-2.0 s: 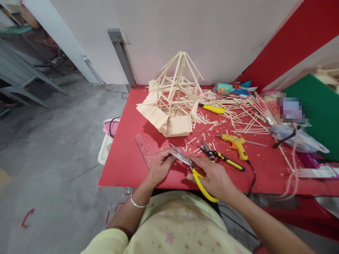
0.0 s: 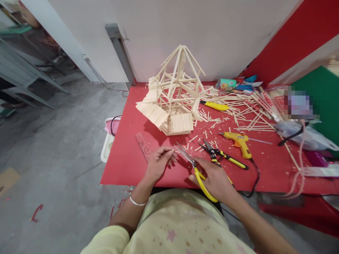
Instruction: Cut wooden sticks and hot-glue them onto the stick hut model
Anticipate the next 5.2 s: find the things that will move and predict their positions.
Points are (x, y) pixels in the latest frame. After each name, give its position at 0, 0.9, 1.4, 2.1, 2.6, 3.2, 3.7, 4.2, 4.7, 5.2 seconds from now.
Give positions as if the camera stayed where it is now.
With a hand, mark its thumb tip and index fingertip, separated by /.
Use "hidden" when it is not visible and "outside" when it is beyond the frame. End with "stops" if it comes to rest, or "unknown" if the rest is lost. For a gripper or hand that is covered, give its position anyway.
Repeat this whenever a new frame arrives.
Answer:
scissors with yellow and red handles: (195, 168) (193, 170) (193, 170) (184, 165) stops
short wooden stick: (175, 151) (172, 152) (172, 151) (167, 137) (169, 138) (172, 131) (175, 132) stops
left hand: (172, 152)/(173, 153) (174, 154)/(176, 159) (175, 153)/(176, 155) (168, 139)/(169, 139) (170, 137)/(169, 139) (167, 129)/(168, 132) (168, 129)/(170, 132) (169, 128)/(170, 130) (169, 127)/(170, 131) (173, 129)/(170, 130)
right hand: (190, 174)/(191, 159) (188, 176)/(188, 163) (188, 172)/(190, 165) (212, 155)/(210, 148) (176, 147)/(175, 143) (181, 133)/(182, 135) (184, 132)/(186, 132) stops

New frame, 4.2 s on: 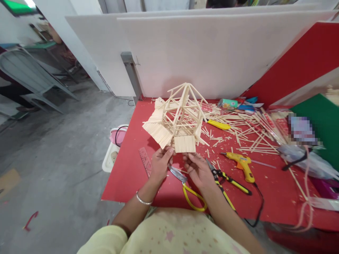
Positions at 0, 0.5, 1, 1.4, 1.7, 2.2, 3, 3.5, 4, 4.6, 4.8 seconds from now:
left hand: (173, 149)/(173, 150) (172, 148)/(173, 151) (176, 150)/(173, 150) (182, 151)/(180, 151) (182, 148)/(180, 151) (182, 148)/(179, 151) (180, 148)/(178, 150) (181, 152)/(178, 148) (180, 151)/(178, 148) (179, 149)/(177, 151) (177, 147)/(175, 152)
right hand: (188, 155)/(189, 154) (190, 154)/(190, 154) (189, 154)/(190, 153) (190, 154)/(191, 154) (190, 154)/(191, 153) (192, 156)/(190, 154) (178, 158)/(177, 144) (173, 155)/(173, 141) (174, 154)/(174, 141) (177, 153)/(174, 140) (179, 155)/(174, 141)

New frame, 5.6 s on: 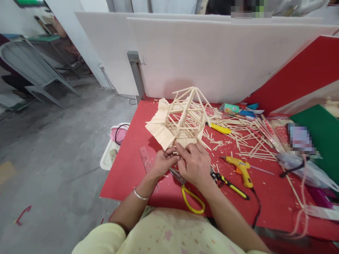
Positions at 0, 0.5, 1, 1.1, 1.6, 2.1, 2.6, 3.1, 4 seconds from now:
left hand: (182, 158)/(182, 152) (182, 156)/(182, 153) (182, 156)/(182, 154) (182, 156)/(182, 154) (181, 156)/(181, 154) (181, 158)/(180, 153) (176, 152)/(178, 155) (175, 152)/(174, 150) (174, 152)/(173, 150)

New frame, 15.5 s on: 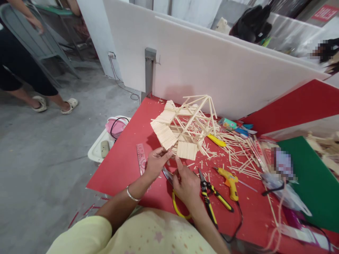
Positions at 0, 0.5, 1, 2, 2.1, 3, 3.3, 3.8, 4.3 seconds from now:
short wooden stick: (174, 155) (173, 155) (173, 155) (175, 154) (176, 154) (174, 153) (173, 154) (169, 162) (181, 179)
left hand: (173, 152)/(172, 153) (173, 152)/(172, 154) (173, 152)/(172, 154) (173, 152)/(172, 151) (173, 152)/(172, 151) (173, 152)/(171, 151) (170, 150)/(168, 151) (167, 157)/(164, 160) (177, 171)/(175, 172)
right hand: (178, 173)/(177, 156) (177, 173)/(175, 157) (176, 173)/(175, 159) (181, 155)/(178, 162) (181, 155)/(178, 161) (179, 154)/(175, 157) (178, 159)/(176, 158) (189, 181)/(185, 177) (227, 191)/(235, 188)

